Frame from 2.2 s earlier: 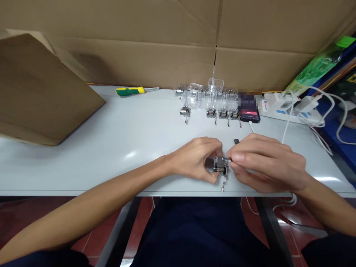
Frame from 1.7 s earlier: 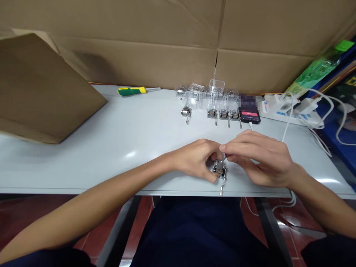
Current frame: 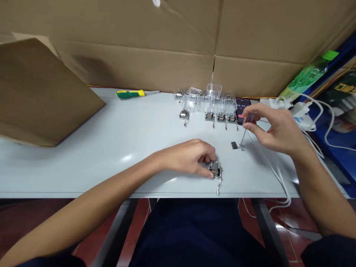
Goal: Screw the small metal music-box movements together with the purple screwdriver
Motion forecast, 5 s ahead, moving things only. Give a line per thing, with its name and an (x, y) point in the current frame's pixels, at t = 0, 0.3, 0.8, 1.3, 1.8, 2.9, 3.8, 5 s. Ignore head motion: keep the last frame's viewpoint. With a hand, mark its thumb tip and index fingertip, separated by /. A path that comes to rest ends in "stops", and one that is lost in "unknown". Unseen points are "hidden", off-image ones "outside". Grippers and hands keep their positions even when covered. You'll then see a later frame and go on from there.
purple screwdriver: (248, 124) (248, 123) (238, 137) (231, 144) (230, 144) (227, 145) (222, 153) (226, 154)
left hand: (212, 178)/(212, 166) (214, 179)/(213, 166) (223, 161)/(223, 154) (220, 156)/(213, 157) (216, 153)/(212, 154) (215, 162)/(212, 164) (210, 163)/(213, 167) (218, 171)/(215, 169)
right hand: (247, 127)/(243, 120) (248, 126)/(245, 117) (240, 139)/(243, 131) (235, 148)/(234, 144) (235, 149)/(234, 146) (224, 152)/(223, 134) (225, 159)/(219, 140) (222, 161)/(219, 140)

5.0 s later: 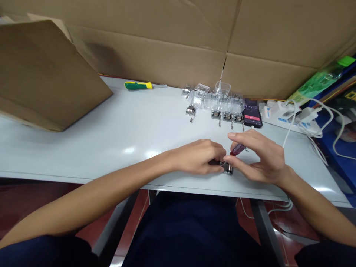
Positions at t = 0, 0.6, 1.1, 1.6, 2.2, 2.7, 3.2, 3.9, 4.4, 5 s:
purple screwdriver: (235, 151) (233, 149) (234, 152) (236, 150) (236, 150) (235, 157) (237, 159) (235, 157) (233, 160) (248, 165)
left hand: (222, 169)/(219, 167) (223, 167)/(219, 165) (222, 168)/(219, 165) (222, 168)/(222, 164) (212, 171)/(226, 171) (218, 180)/(220, 170) (219, 179)/(223, 173) (220, 177)/(225, 174) (220, 177)/(229, 171) (220, 179)/(231, 171)
right hand: (228, 159)/(232, 137) (233, 158)/(230, 135) (233, 161)/(228, 140) (234, 160)/(228, 136) (238, 162)/(228, 133) (234, 170)/(226, 145) (234, 170)/(227, 152) (231, 167)/(229, 148) (234, 168)/(229, 154) (228, 177)/(246, 170)

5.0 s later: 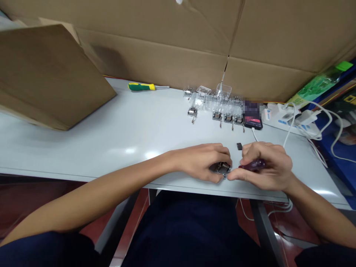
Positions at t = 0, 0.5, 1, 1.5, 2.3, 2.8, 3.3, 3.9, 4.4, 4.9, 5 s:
purple screwdriver: (249, 165) (243, 163) (245, 161) (242, 156) (250, 140) (252, 140) (249, 139) (243, 145) (240, 148) stops
metal music-box movement with crank: (222, 168) (222, 169) (222, 169) (222, 169) (219, 159) (208, 127) (204, 115) (205, 116) (204, 114) hidden hidden
left hand: (221, 179)/(232, 171) (222, 178)/(229, 172) (220, 177)/(224, 172) (219, 176)/(226, 172) (221, 167)/(231, 160) (204, 131)/(215, 129) (201, 122)/(205, 122) (202, 117)/(207, 117) (201, 116)/(208, 114) (205, 117)/(212, 113) (210, 120)/(216, 114)
right hand: (229, 176)/(247, 170) (243, 187)/(232, 159) (234, 170)/(229, 154) (239, 167)/(230, 154) (241, 138)/(236, 129) (242, 138)/(237, 128) (240, 141)/(235, 131) (234, 147)/(227, 140) (231, 151)/(224, 145) stops

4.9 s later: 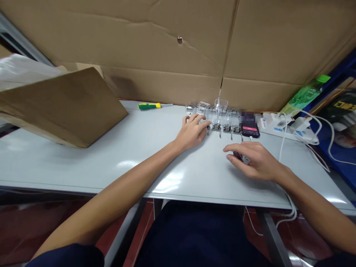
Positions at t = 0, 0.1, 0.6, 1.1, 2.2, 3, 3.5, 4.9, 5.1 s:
purple screwdriver: (238, 156) (238, 157) (248, 146) (249, 137) (255, 133) (252, 150) (250, 150) (253, 143) (253, 144)
metal music-box movement with crank: (216, 127) (216, 127) (216, 138) (221, 159) (224, 163) stops
small dark metal comb plate: (239, 154) (239, 154) (239, 154) (239, 154) (239, 152) (231, 151) hidden (232, 146) (233, 146)
left hand: (206, 129)/(212, 125) (210, 132)/(216, 126) (218, 142)/(219, 137) (214, 155)/(224, 160) (238, 148)/(241, 154) (234, 152)/(235, 151) (225, 159)/(226, 156) (233, 144)/(230, 145) (234, 144)/(231, 146)
right hand: (231, 159)/(224, 153) (231, 159)/(224, 154) (238, 147)/(234, 139) (243, 135)/(242, 127) (249, 133)/(246, 127) (234, 159)/(230, 149) (235, 154)/(232, 154) (235, 148)/(235, 146) (236, 149)/(236, 150)

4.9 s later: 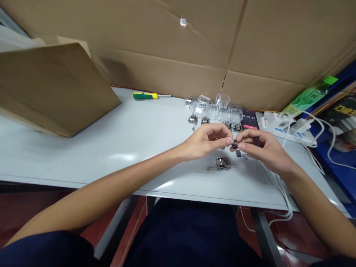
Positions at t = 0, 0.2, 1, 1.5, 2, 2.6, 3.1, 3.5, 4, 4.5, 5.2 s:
purple screwdriver: (257, 143) (257, 144) (245, 156) (241, 159) (239, 162) (240, 163) (240, 162) (239, 162) (240, 161) (250, 136) (251, 134)
metal music-box movement with crank: (222, 163) (222, 163) (222, 163) (222, 164) (223, 166) (223, 166) (223, 166) (222, 167) (221, 169) (220, 170) (219, 171)
small dark metal comb plate: (235, 145) (236, 145) (229, 159) (227, 161) hidden hidden hidden hidden hidden (223, 167) (222, 168)
left hand: (236, 143)/(232, 143) (237, 143)/(233, 145) (225, 155)/(226, 157) (215, 163)/(228, 166) (217, 163)/(229, 166) (218, 164)/(230, 169) (218, 162)/(232, 169) (215, 163)/(233, 167) (212, 170)/(228, 170) (213, 174)/(227, 169) (212, 176)/(225, 174)
right hand: (237, 147)/(237, 144) (238, 149)/(237, 149) (236, 163)/(230, 163) (233, 164)/(227, 162) (234, 163)/(225, 157) (237, 164)/(231, 164) (235, 167)/(229, 164) (234, 167)/(227, 164) (237, 165)/(229, 161) (246, 142)/(243, 127) (244, 138)/(247, 130)

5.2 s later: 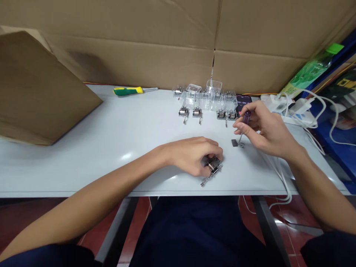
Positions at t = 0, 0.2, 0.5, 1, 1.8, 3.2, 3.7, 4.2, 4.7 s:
purple screwdriver: (245, 122) (244, 124) (243, 125) (245, 124) (241, 135) (237, 138) (247, 133) stops
left hand: (206, 170)/(220, 167) (206, 170)/(221, 166) (207, 170)/(221, 166) (207, 170)/(221, 166) (208, 174)/(220, 165) (208, 172)/(218, 166) (221, 173)/(215, 161) (223, 173)/(213, 163) (218, 173)/(219, 162)
right hand: (236, 127)/(240, 118) (235, 129)/(238, 119) (235, 130)/(235, 119) (238, 131)/(240, 120) (234, 145)/(243, 126) (230, 153)/(238, 133) (239, 145)/(251, 127) (241, 143)/(252, 127) (240, 146)/(250, 128)

